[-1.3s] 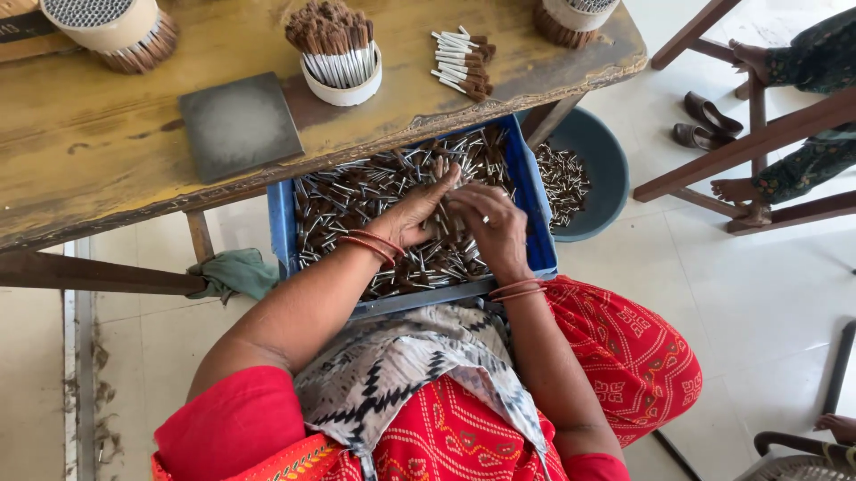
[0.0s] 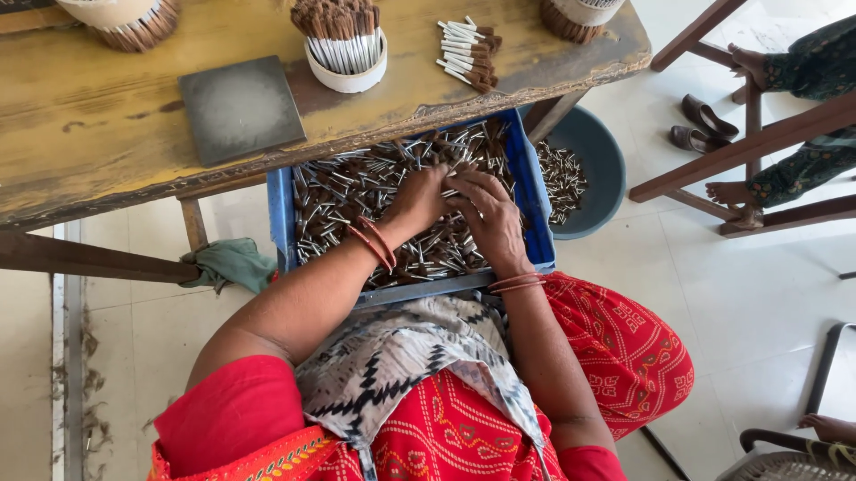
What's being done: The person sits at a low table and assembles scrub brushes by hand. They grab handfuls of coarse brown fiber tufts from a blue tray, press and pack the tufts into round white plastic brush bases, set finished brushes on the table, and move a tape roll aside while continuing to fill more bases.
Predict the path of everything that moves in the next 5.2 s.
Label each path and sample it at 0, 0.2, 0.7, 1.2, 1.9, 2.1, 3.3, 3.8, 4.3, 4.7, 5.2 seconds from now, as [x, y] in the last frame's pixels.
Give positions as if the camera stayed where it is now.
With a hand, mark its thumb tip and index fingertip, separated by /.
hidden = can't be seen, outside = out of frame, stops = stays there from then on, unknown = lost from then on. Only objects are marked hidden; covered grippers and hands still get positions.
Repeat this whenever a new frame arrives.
bunch of brown fiber tufts with metal ferrules: [451, 184] [449, 179] [458, 185] [440, 180] [435, 178] [444, 178] [451, 176] [450, 176] [442, 162] [451, 167] [460, 173]
left hand: [448, 198]/[446, 184] [461, 189]/[459, 181] [467, 209]/[468, 188] [460, 167]/[463, 170] [450, 158]/[454, 167] [463, 165]/[469, 176] [463, 206]/[467, 186] [461, 196]/[452, 183] [460, 178]/[456, 166] [463, 187]/[454, 179] [463, 195]/[467, 170]
right hand: [455, 202]/[450, 180] [463, 199]/[459, 187] [460, 197]/[473, 165] [457, 196]/[462, 175] [464, 200]/[464, 185] [448, 208]/[455, 184] [431, 224]/[455, 158] [455, 192]/[452, 176] [455, 188]/[457, 171] [459, 197]/[458, 184] [457, 188]/[475, 149]

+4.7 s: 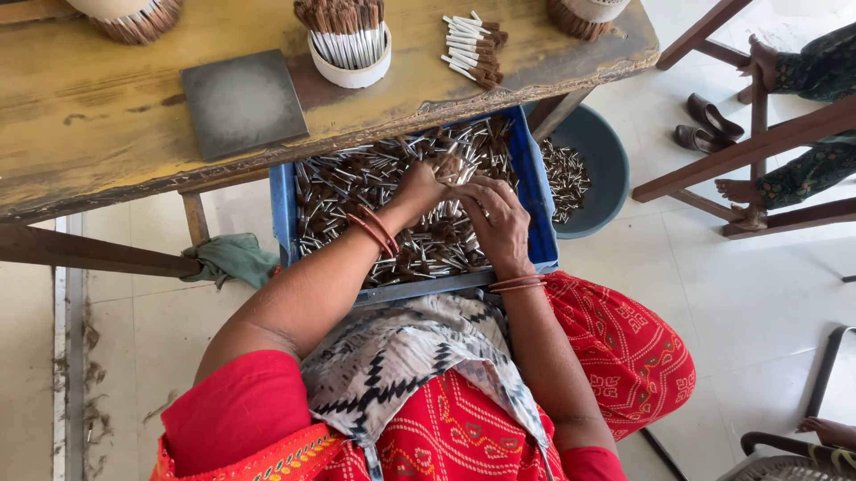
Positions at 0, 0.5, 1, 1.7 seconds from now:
bunch of brown fiber tufts with metal ferrules: [452, 170] [460, 176] [440, 182] [444, 180]
left hand: [463, 190]/[455, 181] [463, 197]/[468, 172] [462, 167]/[465, 164] [465, 169]/[471, 161]
right hand: [459, 200]/[459, 187] [458, 190]/[476, 151] [455, 202]/[452, 186] [467, 191]/[468, 176]

